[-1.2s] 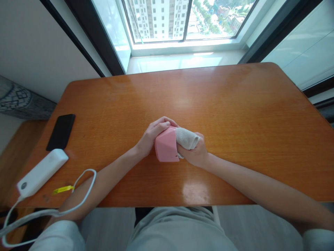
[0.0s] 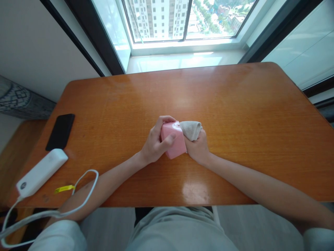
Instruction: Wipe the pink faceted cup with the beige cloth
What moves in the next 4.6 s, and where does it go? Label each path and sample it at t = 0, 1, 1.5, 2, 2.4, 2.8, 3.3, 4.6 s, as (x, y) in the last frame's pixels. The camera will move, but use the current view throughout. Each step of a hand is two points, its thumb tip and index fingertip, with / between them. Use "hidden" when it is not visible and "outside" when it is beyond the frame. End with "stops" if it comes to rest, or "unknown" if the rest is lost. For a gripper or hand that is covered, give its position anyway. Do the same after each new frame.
left hand: (176, 135)/(174, 124) (185, 157)/(185, 136) (179, 138)/(174, 124) (175, 144)/(176, 119) (182, 154)/(187, 136) (183, 158)/(183, 127) (177, 136)/(174, 125) (175, 143)/(174, 123)

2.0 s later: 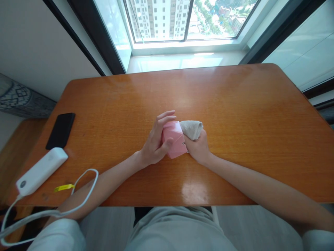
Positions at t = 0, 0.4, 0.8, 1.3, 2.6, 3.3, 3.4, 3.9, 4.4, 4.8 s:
left hand: (175, 144)/(177, 119) (182, 154)/(187, 136) (183, 158)/(184, 127) (178, 135)/(174, 125) (175, 143)/(174, 122) (178, 154)/(185, 142) (179, 157)/(184, 138) (170, 131)/(174, 122) (177, 162)/(184, 140) (178, 158)/(183, 132)

